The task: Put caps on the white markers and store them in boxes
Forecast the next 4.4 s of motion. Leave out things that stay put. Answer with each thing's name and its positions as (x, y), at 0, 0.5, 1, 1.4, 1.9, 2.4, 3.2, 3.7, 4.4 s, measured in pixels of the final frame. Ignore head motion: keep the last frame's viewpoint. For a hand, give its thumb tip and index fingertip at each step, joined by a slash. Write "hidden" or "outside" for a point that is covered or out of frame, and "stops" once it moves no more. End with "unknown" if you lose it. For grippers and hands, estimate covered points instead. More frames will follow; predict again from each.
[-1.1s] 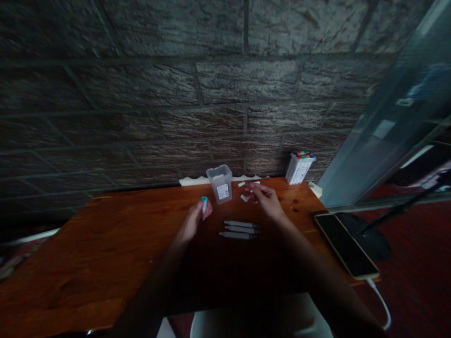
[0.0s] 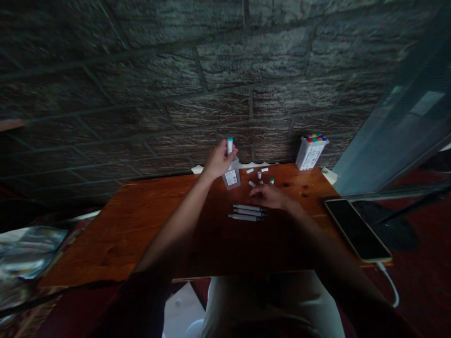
white marker with teal end: (230, 151) (226, 169) hidden hidden hidden hidden hidden hidden hidden
white marker: (248, 212) (243, 215) (243, 203) (243, 189) (238, 187) (226, 185) (216, 184) (220, 188) (225, 190)
white marker cap: (261, 185) (261, 185) (261, 185) (261, 185) (261, 185) (260, 181) (236, 188) (233, 190) (227, 203)
left hand: (237, 153)/(233, 149) (223, 165)/(219, 155) (217, 189)/(217, 186) (237, 202)/(237, 196) (235, 198)/(236, 193) (228, 191)/(228, 189) (219, 187)/(221, 185) (227, 192)/(227, 188) (224, 193)/(229, 186)
right hand: (249, 201)/(249, 201) (244, 217)/(245, 216) (245, 206)/(244, 204) (242, 191)/(241, 189) (259, 179)/(260, 175) (260, 182)/(260, 181) (240, 193)/(242, 188) (238, 193)/(238, 191) (267, 171)/(268, 171)

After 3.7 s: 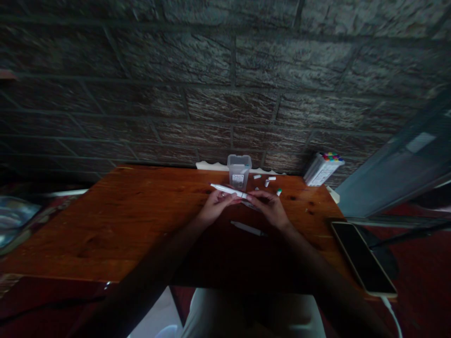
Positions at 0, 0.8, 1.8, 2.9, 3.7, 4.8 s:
white marker: (227, 190) (232, 193) (241, 208) (233, 190) (216, 198) (219, 192)
white marker cap: (244, 195) (235, 208) (235, 230) (238, 204) (234, 205) (236, 201)
white marker cap: (272, 178) (274, 178) (246, 185) (228, 176) (201, 192) (203, 183)
left hand: (236, 196)/(235, 191) (234, 197)/(238, 190) (239, 218)/(250, 202) (237, 200)/(234, 190) (194, 179)/(218, 188) (199, 177)/(210, 180)
right hand: (249, 199)/(247, 197) (276, 180)/(277, 181) (248, 190)/(245, 183) (240, 211)/(238, 207) (236, 211)/(235, 207) (240, 207)/(236, 203)

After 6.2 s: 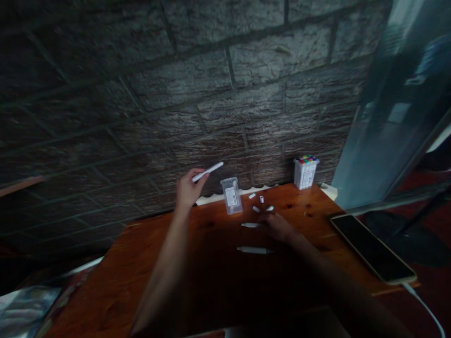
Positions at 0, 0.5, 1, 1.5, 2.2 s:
white marker: (208, 172) (216, 176) (219, 169) (211, 172) (223, 187)
left hand: (208, 176)/(205, 173) (220, 174)/(216, 175) (219, 166)/(217, 169) (210, 167)/(209, 171) (224, 186)/(222, 188)
right hand: (258, 227)/(257, 227) (254, 226)/(253, 220) (230, 209)/(240, 204) unknown

